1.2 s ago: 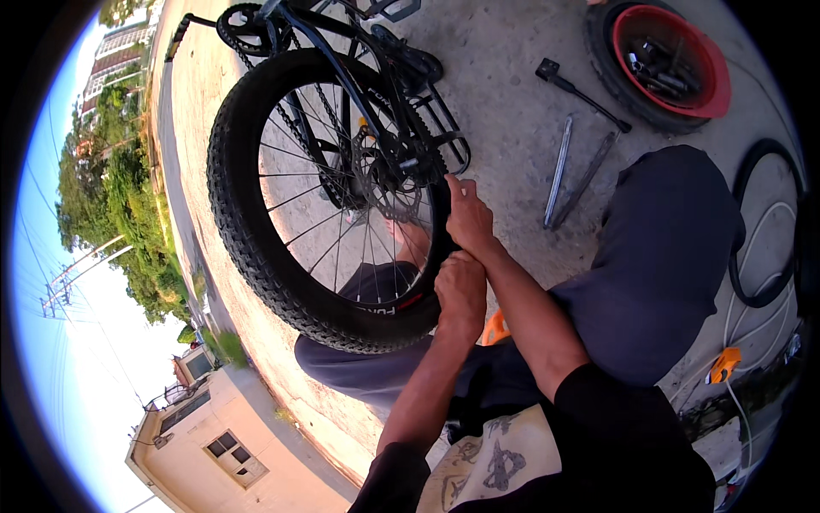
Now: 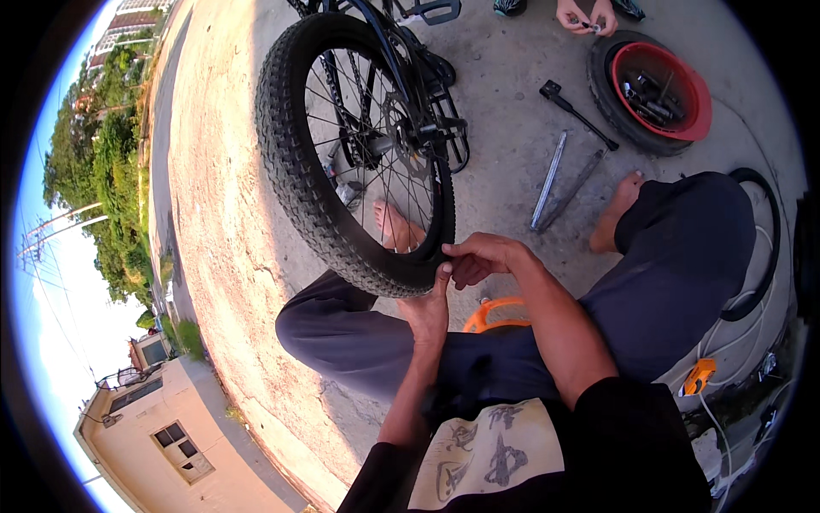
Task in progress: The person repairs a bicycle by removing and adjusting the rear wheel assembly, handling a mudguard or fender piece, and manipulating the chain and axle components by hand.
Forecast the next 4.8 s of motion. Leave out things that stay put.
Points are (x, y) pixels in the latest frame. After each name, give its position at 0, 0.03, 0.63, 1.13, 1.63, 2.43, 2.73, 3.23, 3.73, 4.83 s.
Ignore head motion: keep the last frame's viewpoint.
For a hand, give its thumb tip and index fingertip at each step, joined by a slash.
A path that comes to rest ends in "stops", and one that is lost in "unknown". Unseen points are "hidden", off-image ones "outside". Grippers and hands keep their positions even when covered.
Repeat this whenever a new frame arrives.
bicycle wheel with fat black tire: (361, 151) (361, 150) (351, 158) (352, 158) (354, 157) (352, 161) (343, 167) stops
left hand: (443, 272)/(420, 261) (444, 267)/(420, 254) (433, 272)/(376, 265) (441, 271)/(377, 268) (414, 274)/(395, 264) (409, 270)/(389, 266) (396, 276)/(376, 271) (390, 275)/(361, 269) (384, 278)/(362, 271) (325, 235)/(287, 229)
right hand: (444, 244)/(451, 274) (446, 242)/(452, 274) (437, 228)/(417, 238) (439, 234)/(419, 249) (443, 229)/(421, 236) (437, 229)/(412, 228) (448, 220)/(420, 228) (447, 220)/(415, 225) (444, 213)/(418, 222) (444, 200)/(425, 217)

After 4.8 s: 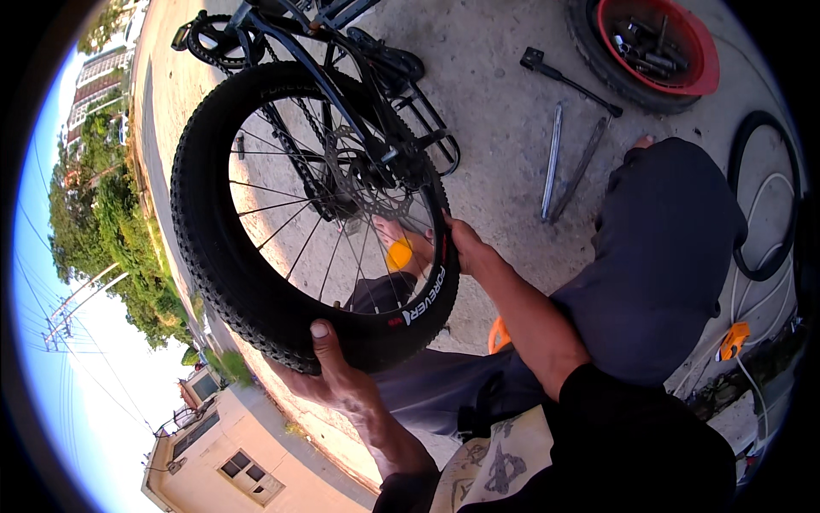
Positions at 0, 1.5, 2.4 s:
left hand: (311, 322)/(278, 311) (205, 205)/(208, 212) (206, 150)/(206, 163)

